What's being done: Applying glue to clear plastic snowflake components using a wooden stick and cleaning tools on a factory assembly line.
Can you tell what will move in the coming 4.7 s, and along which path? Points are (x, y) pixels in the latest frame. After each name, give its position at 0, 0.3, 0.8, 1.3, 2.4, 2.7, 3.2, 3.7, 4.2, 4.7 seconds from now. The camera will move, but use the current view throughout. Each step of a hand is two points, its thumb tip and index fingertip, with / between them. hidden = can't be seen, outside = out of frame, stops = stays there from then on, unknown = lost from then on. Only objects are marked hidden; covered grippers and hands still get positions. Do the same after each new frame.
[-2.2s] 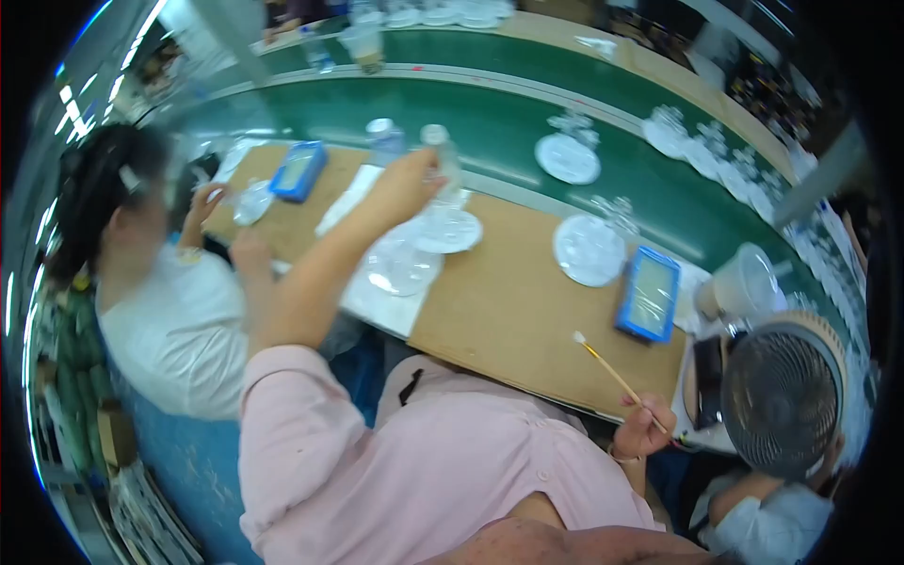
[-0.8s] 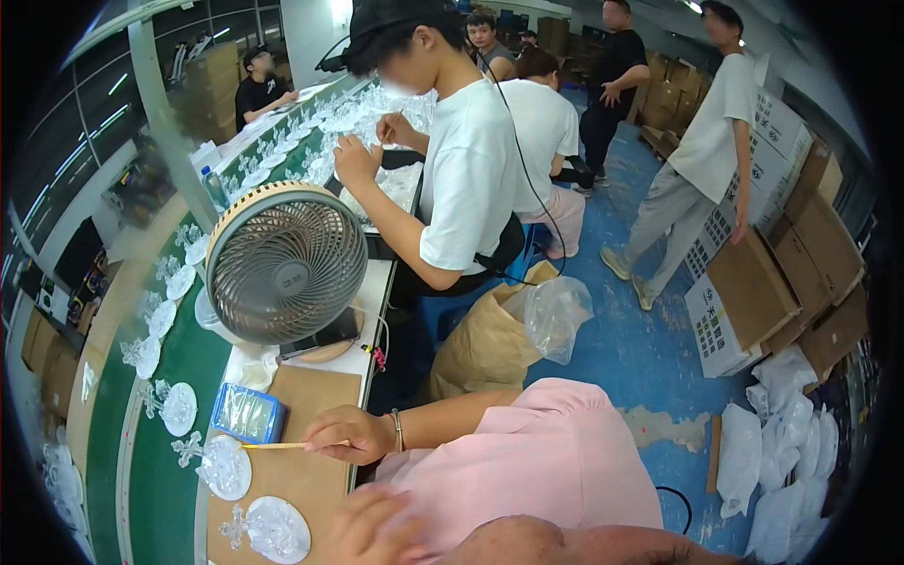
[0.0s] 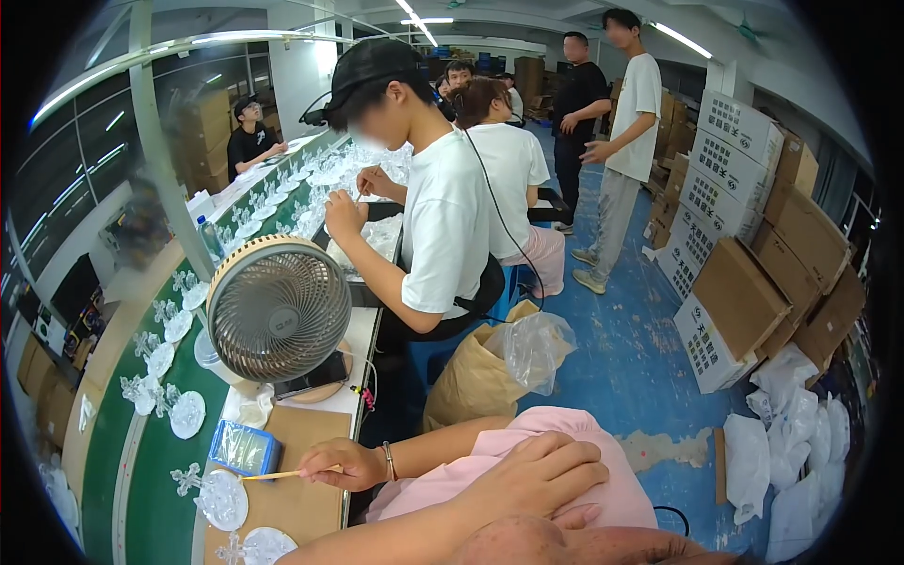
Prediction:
wooden glue brush: (285, 475) (289, 481) (290, 490) (293, 491) (292, 491) (283, 491) (285, 452) (259, 448) (249, 446) (248, 448)
clear plastic cross ornament on round base: (261, 548) (261, 548) (261, 548) (261, 548) (261, 548) (261, 548) (261, 548) (285, 555) stops
left hand: (592, 507)/(597, 483) (581, 516)/(602, 479) (581, 519)/(583, 483) (576, 516)/(575, 476) (558, 496)/(554, 471) (502, 503)/(475, 498) outside outside outside outside
right hand: (316, 479)/(305, 475) (319, 485)/(308, 481) (319, 492)/(308, 488) (320, 493)/(312, 490) (339, 492)/(326, 493) (330, 490)/(314, 486) (308, 446)/(299, 441) (260, 437)/(261, 433) (245, 437)/(248, 433) (249, 439)/(246, 435)

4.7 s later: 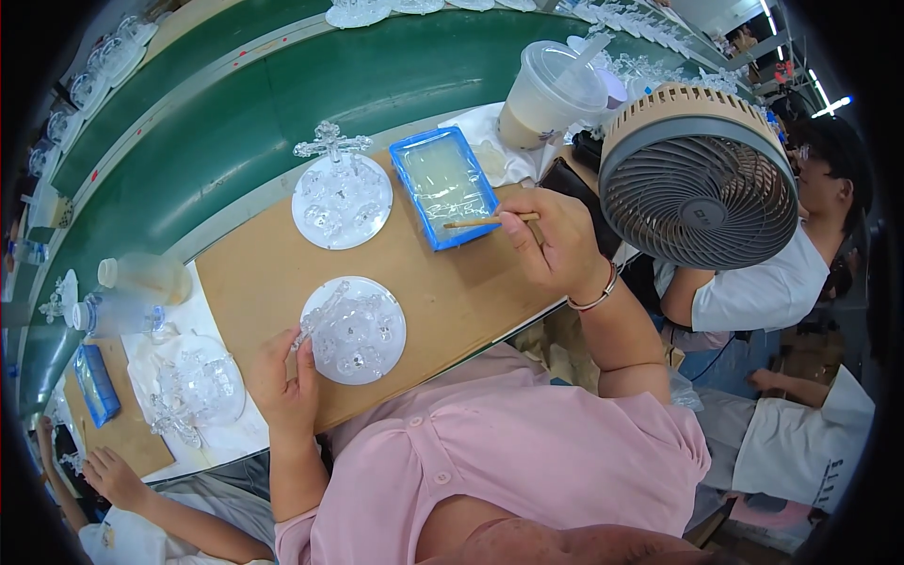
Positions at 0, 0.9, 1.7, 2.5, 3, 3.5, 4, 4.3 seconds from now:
wooden glue brush: (490, 220) (502, 211) (500, 209) (505, 210) (497, 209) (508, 203) (523, 207) (525, 210)
clear plastic cross ornament on round base: (349, 328) (351, 327) (333, 315) (344, 320) (339, 326) (346, 324) (354, 324) (347, 321)
left hand: (303, 342)/(294, 330) (306, 336)/(294, 327) (266, 313)/(265, 297) (284, 325)/(274, 313) (296, 340)/(285, 324) (310, 328)/(301, 317) (314, 329)/(305, 317) (300, 330)/(292, 318)
right hand: (505, 216)/(508, 207) (523, 195)/(523, 195) (502, 197)/(517, 203) (511, 199)/(523, 203) (530, 191)/(534, 194) (527, 173)/(533, 181) (544, 180)/(545, 187) (555, 192)/(555, 195)

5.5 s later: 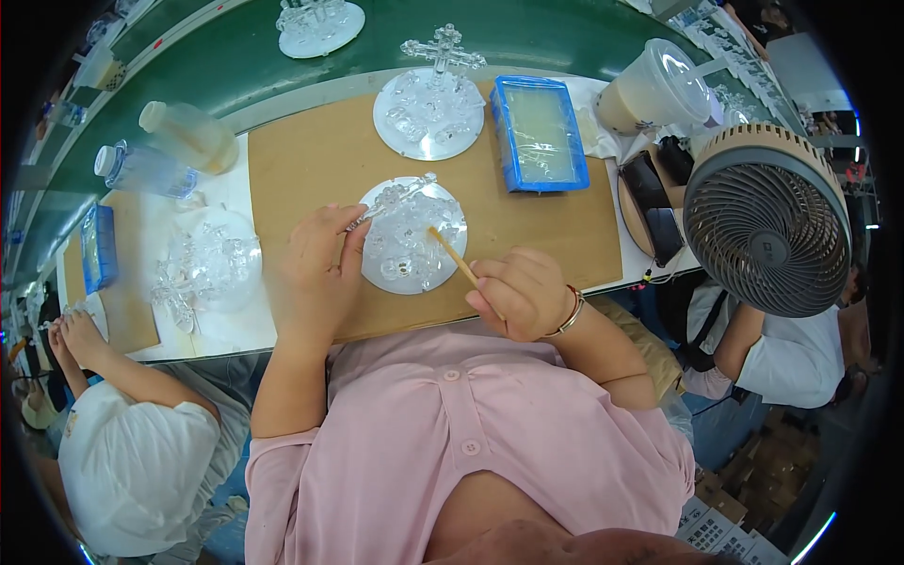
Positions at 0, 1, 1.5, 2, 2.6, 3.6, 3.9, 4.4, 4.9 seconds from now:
wooden glue brush: (458, 260) (455, 259) (441, 256) (398, 257) (475, 234) (508, 251) (499, 274) (506, 271) (512, 280)
right hand: (472, 291)/(484, 284) (497, 270)/(493, 267) (484, 266)/(479, 260) (432, 295)/(416, 298) (489, 236)/(491, 229) (537, 265)/(537, 261) (536, 294)/(535, 295) (533, 298)/(532, 298) (546, 301)/(546, 299)

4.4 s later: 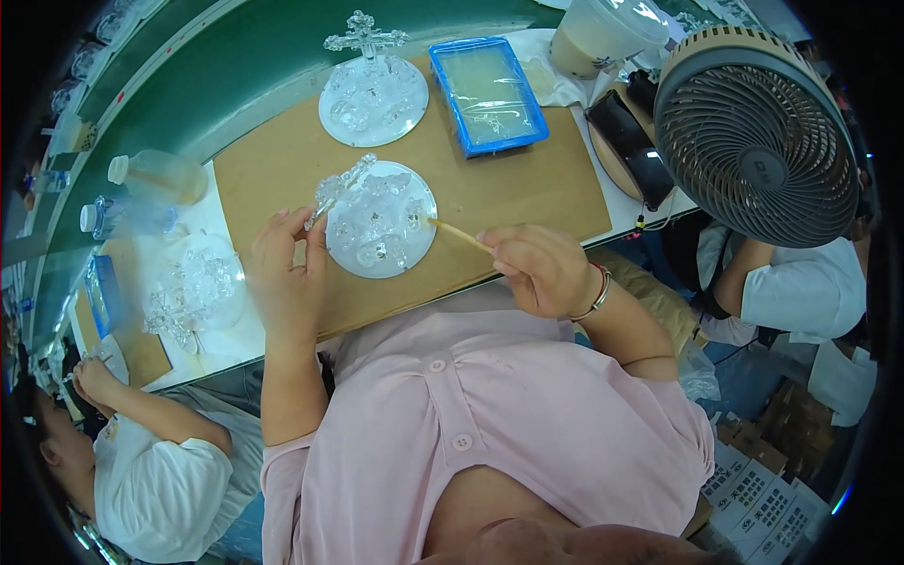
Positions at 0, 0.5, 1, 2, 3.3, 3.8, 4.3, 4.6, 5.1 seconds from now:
wooden glue brush: (470, 240) (475, 248) (583, 160) (472, 218) (467, 244) (475, 244) (457, 269) (463, 270) (556, 142)
left hand: (318, 222)/(305, 209) (319, 236)/(307, 222) (325, 273)/(326, 186) (341, 281)/(312, 205) (369, 267)/(320, 208) (375, 265)/(323, 214) (386, 265)/(332, 213) (393, 259)/(334, 213) (375, 251)/(306, 198)
right hand: (506, 265)/(499, 264) (517, 265)/(513, 263) (624, 167)/(620, 157) (496, 224)/(497, 216) (501, 248)/(500, 246) (506, 246)/(503, 247) (497, 281)/(497, 277) (512, 276)/(512, 270) (588, 142)/(585, 135)

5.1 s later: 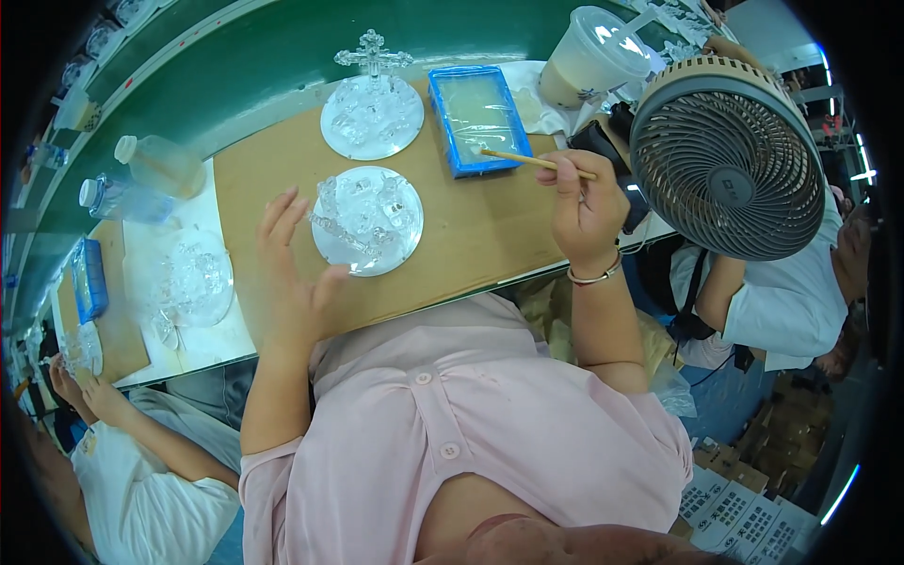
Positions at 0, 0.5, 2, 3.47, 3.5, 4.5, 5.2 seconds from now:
wooden glue brush: (537, 162) (530, 162) (450, 225) (450, 239) (455, 230) (456, 266) (453, 285)
clear plastic cross ornament on round base: (364, 222) (363, 230) (357, 229) (366, 243) (367, 243) (378, 229) (381, 229)
left hand: (363, 256)/(303, 200) (332, 257)/(315, 236) (330, 261)/(315, 251) (353, 276)/(340, 265) (353, 276)/(340, 265) (387, 261)/(372, 254) (395, 262)/(377, 256)
right hand: (567, 163)/(564, 156) (550, 161)/(550, 155) (472, 228)/(474, 224) (476, 247)/(477, 248) (478, 238)/(478, 239) (488, 275)/(488, 269) (492, 305)/(489, 304)

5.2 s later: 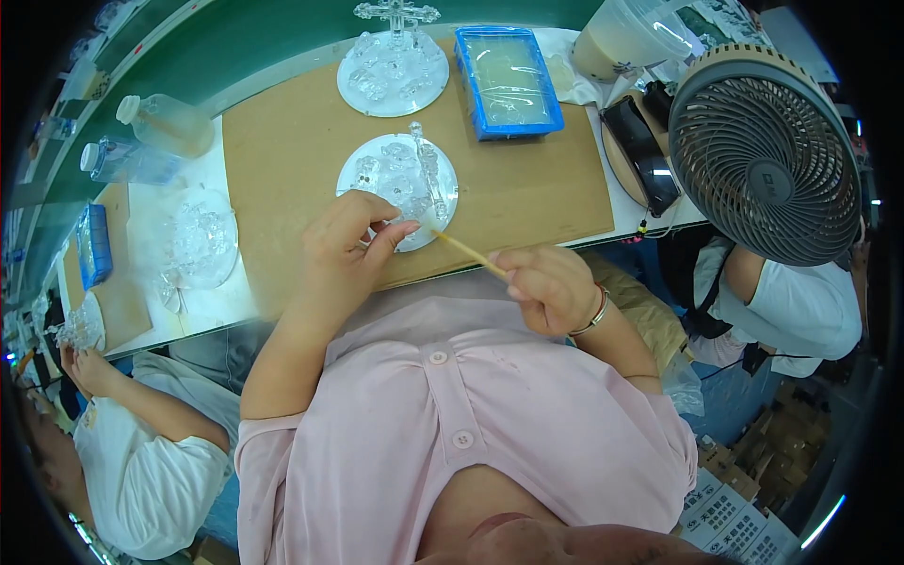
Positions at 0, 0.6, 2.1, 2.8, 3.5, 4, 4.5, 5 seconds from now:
wooden glue brush: (473, 254) (497, 201) (586, 210) (578, 134) (552, 116) (564, 107) (568, 193) (453, 219)
clear plastic cross ornament on round base: (398, 189) (401, 192) outside outside stops
clear plastic cross ornament on round base: (393, 64) (393, 64) (393, 64) (370, 75) (366, 186) (382, 188) stops
left hand: (411, 226)/(392, 217) (416, 225)/(396, 217) outside (361, 24)/(377, 7) (323, 170)/(313, 143) (332, 183)/(317, 163) (333, 188)/(322, 167) (330, 189)/(322, 169)
right hand: (513, 279)/(511, 277) (531, 214)/(530, 214) (661, 270)/(656, 234) (618, 141)/(617, 138) (583, 115)/(580, 111) (592, 94)/(595, 94) (640, 203)/(638, 195) (481, 238)/(486, 230)

